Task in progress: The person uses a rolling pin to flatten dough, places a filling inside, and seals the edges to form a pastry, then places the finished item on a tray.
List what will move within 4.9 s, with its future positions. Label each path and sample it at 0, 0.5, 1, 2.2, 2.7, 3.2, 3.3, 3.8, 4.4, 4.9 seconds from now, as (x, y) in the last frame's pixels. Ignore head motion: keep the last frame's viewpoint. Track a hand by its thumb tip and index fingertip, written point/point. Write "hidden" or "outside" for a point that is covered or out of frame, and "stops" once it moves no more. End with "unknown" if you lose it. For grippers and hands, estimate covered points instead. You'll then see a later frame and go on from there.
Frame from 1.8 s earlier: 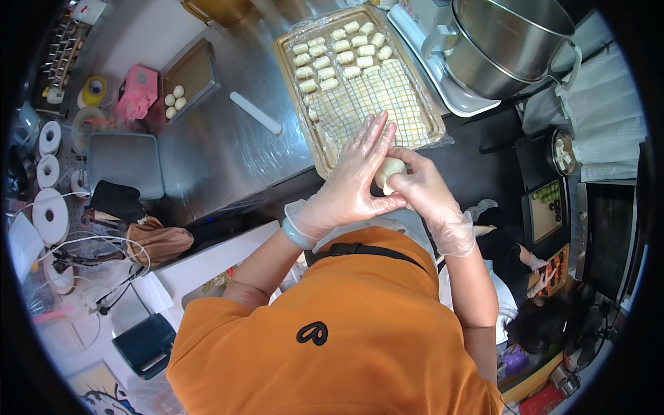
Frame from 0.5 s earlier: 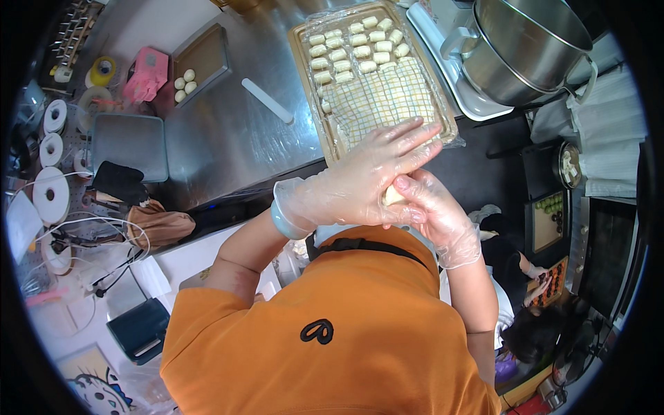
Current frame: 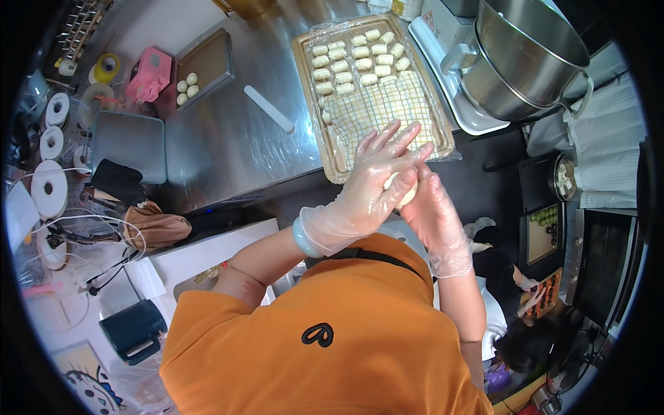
round filled dough ball: (400, 189) (403, 211) (409, 200) (413, 214) (416, 213) (419, 217) (419, 217) (420, 216) (429, 201) (435, 187)
left hand: (417, 179)/(429, 145) (416, 217)/(440, 192) (411, 223)/(433, 166) (412, 220)/(420, 209) (400, 242)/(419, 223) (391, 261)/(431, 199) (391, 257)/(424, 207) (397, 245)/(423, 228) (431, 214)/(458, 156) (425, 245)/(440, 168)
right hand: (437, 165)/(398, 147) (452, 176)/(393, 176) (452, 175)/(395, 171) (478, 174)/(393, 181) (470, 183)/(394, 206) (475, 179)/(395, 199) (474, 180)/(396, 199) (476, 180)/(395, 195) (486, 179)/(410, 159) (481, 168)/(418, 153)

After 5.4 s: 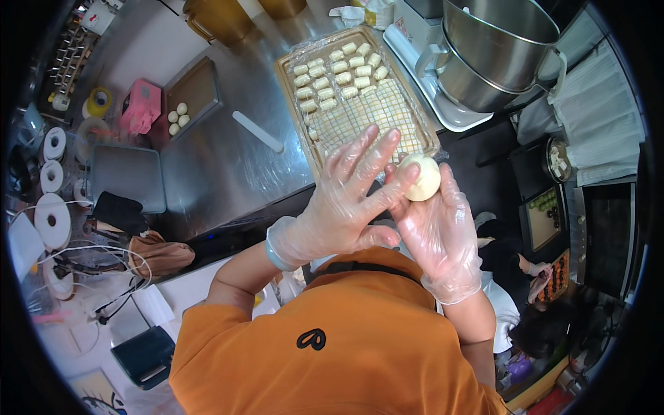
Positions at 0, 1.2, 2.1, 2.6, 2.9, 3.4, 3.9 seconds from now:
round filled dough ball: (418, 177) (362, 188) (202, 214) (202, 179) (202, 160) (195, 154) (172, 158)
left hand: (404, 245)/(416, 174) (339, 207)/(355, 183) (196, 218)/(214, 199) (186, 196)/(203, 180) (186, 180)/(206, 158) (182, 166)/(203, 149) (160, 173)/(180, 151)
right hand: (449, 165)/(417, 157) (356, 200)/(361, 161) (188, 231)/(187, 196) (196, 194)/(188, 187) (188, 168)/(188, 155) (188, 166)/(178, 151) (166, 165)/(157, 152)

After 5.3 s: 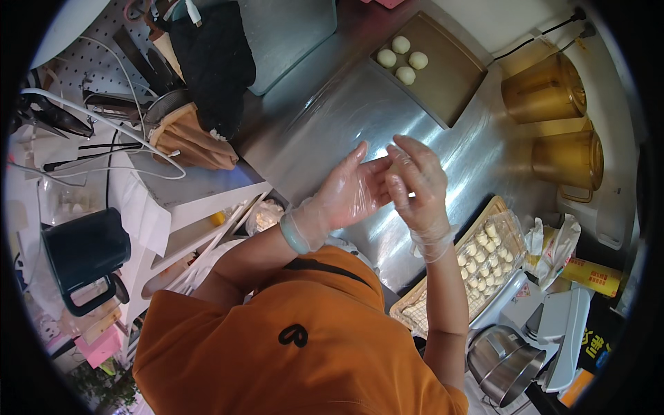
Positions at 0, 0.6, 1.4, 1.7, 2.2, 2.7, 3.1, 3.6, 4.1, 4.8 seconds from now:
round filled dough ball: (400, 174) (399, 162) (392, 123) (390, 114) (409, 58) (411, 31) (408, 33) (410, 30) (410, 30) (411, 40)
left hand: (356, 139)/(401, 155) (356, 142)/(393, 153) (353, 124)/(379, 133) (357, 99)/(389, 110) (369, 77)/(389, 91) (340, 101)/(365, 111) (340, 98)/(365, 107) (352, 108)/(374, 113) (349, 149)/(373, 150) (279, 144)/(295, 142)
right hand: (389, 171)/(393, 150) (390, 153)/(395, 137) (369, 140)/(371, 125) (391, 126)/(406, 92) (405, 76)/(412, 53) (407, 43)/(409, 24) (406, 48)/(407, 23) (449, 133)/(466, 117) (427, 131)/(442, 117) (404, 42)/(417, 37)

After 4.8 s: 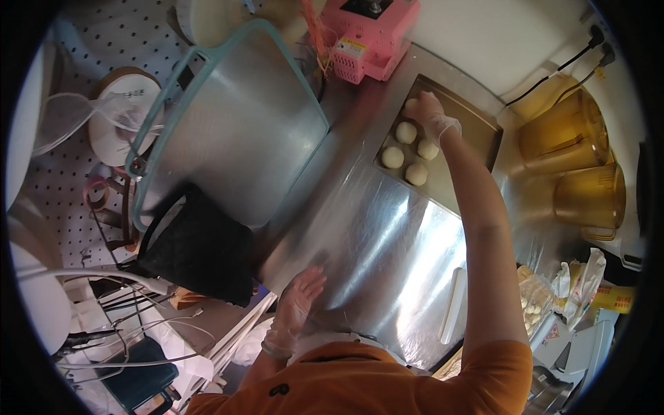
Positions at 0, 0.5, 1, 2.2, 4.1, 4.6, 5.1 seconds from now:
small rolled dough piece: (517, 294) (517, 294) (517, 294) (517, 294) (510, 289) (511, 288) (523, 264)
clear plastic wrap sheet: (532, 306) (532, 306) (532, 306) (532, 306) (503, 333) (503, 329) (499, 326)
left hand: (295, 277)/(312, 266) (298, 272)/(315, 263) (297, 272)/(314, 261) outside/(418, 414) (508, 292)/(513, 287) (510, 291)/(512, 281) (528, 261)/(526, 261)
right hand: (405, 112)/(417, 99) (405, 109)/(410, 100) (402, 103)/(409, 97) (493, 371)/(488, 352) (523, 319)/(527, 318) (536, 296)/(538, 294) (522, 273)/(528, 264)

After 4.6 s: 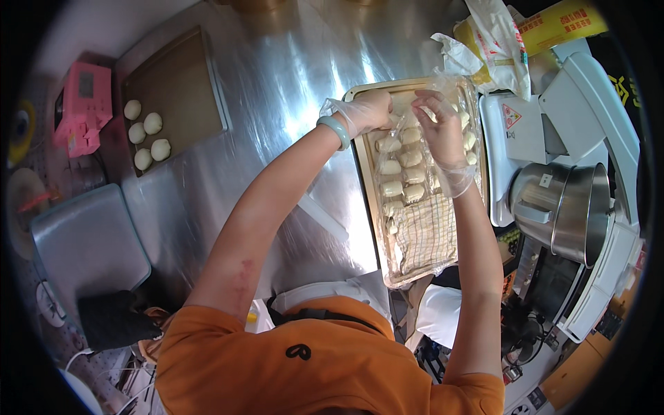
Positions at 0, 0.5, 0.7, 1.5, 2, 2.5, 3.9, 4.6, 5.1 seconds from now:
small rolled dough piece: (393, 120) (336, 96) (318, 111) (395, 283) (423, 355) (327, 366) (223, 251) (219, 255) hidden
left hand: (388, 128)/(386, 114) (325, 93)/(341, 91) (306, 109)/(340, 100) (381, 245)/(404, 230) (417, 324)/(420, 302) (311, 328)/(334, 315) (224, 239)/(227, 234) (236, 262)/(215, 241) (248, 263)/(221, 235)
right hand: (416, 109)/(416, 103) (376, 99)/(374, 84) (389, 95)/(397, 69) (395, 236)/(378, 208) (418, 316)/(412, 291) (338, 334)/(326, 308) (240, 265)/(231, 241) (243, 260)/(232, 239) (243, 256)/(231, 235)

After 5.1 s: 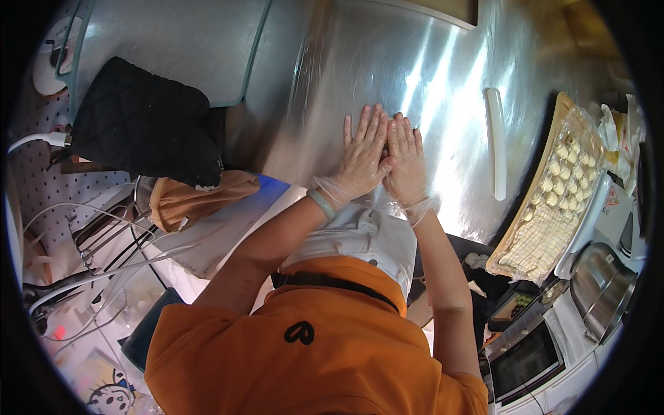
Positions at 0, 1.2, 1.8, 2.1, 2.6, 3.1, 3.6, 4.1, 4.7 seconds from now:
white rolling pin: (497, 143) (485, 124) (398, 128) (391, 138) (395, 145) (380, 143) (368, 135) (406, 167) (389, 128)
left hand: (399, 160)/(382, 112) (421, 71)/(402, 28) (397, 96)/(391, 60) (384, 119)/(379, 83) (427, 108)/(441, 73) (403, 122)/(431, 108) (373, 115)/(396, 86) (439, 135)/(459, 103) (365, 122)/(341, 94)
right hand: (384, 152)/(392, 120) (485, 159)/(495, 145) (414, 114)/(438, 92) (399, 143)/(425, 120) (386, 174)/(399, 165) (377, 168)/(399, 148) (367, 171)/(373, 142) (398, 182)/(420, 171) (418, 128)/(416, 114)

